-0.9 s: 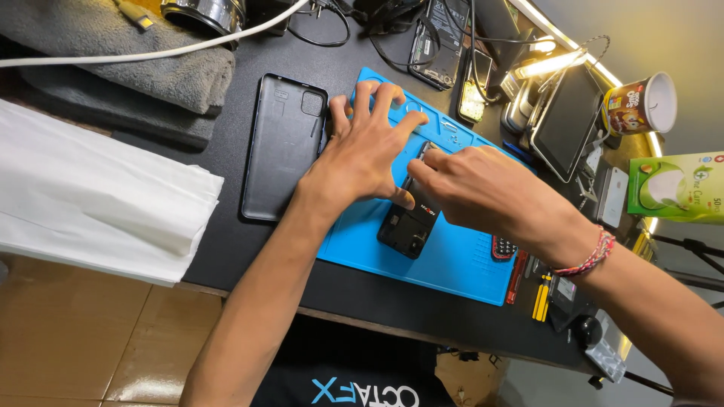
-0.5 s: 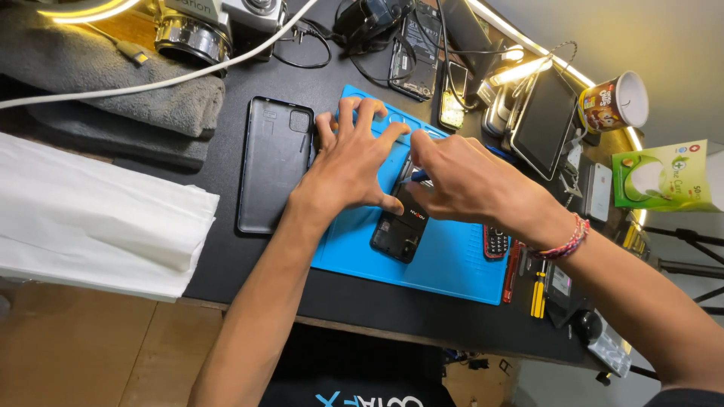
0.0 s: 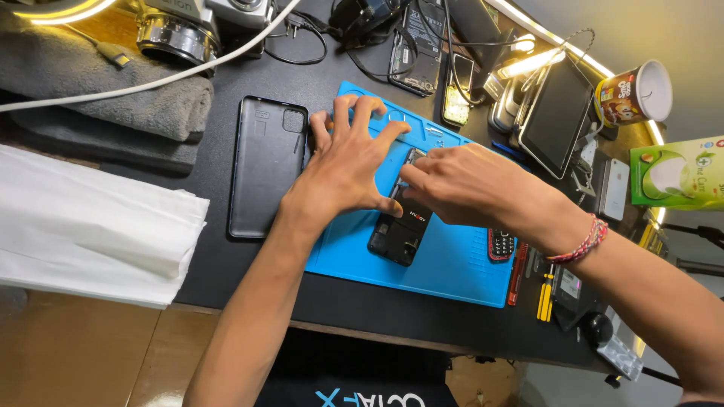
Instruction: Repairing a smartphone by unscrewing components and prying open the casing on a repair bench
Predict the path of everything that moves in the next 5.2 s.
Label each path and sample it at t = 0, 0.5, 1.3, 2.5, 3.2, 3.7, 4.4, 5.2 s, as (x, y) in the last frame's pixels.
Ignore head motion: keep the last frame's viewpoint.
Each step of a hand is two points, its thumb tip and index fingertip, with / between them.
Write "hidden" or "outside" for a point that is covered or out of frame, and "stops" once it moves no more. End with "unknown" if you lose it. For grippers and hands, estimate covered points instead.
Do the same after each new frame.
blue-handled precision screwdriver: hidden hidden hidden (487, 200) (497, 201) (494, 200) (508, 201) (506, 179)
left hand: (399, 215)/(400, 133) (402, 210)/(408, 133) (414, 215)/(417, 132) (424, 174)/(425, 156) (426, 176)/(437, 156) (424, 181)/(434, 156) (410, 137)/(427, 134) (432, 159)/(446, 157)
right hand: (410, 188)/(425, 187) (424, 188)/(426, 192) (441, 176)/(435, 170) (477, 196)/(480, 194) (490, 197)/(485, 197) (483, 194)/(482, 194) (499, 188)/(495, 190) (504, 178)/(506, 168)

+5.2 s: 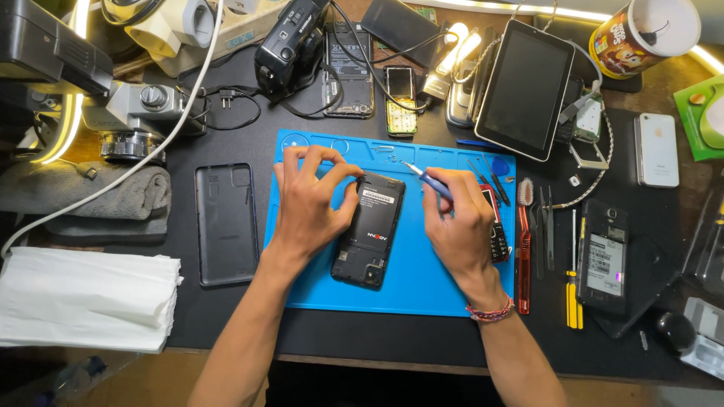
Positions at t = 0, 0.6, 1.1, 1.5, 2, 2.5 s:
blue-handled precision screwdriver: (434, 184) (433, 187) (410, 204) stops
left hand: (348, 184)/(357, 180) (348, 181)/(355, 179) (367, 185)/(365, 186) (369, 186)/(367, 187) (373, 188)/(369, 189) (378, 196)/(369, 185)
right hand: (431, 184)/(431, 174) (425, 185)/(426, 177) (399, 202)/(400, 192) (401, 203)/(401, 191) (403, 204)/(402, 194) (406, 211)/(404, 200)

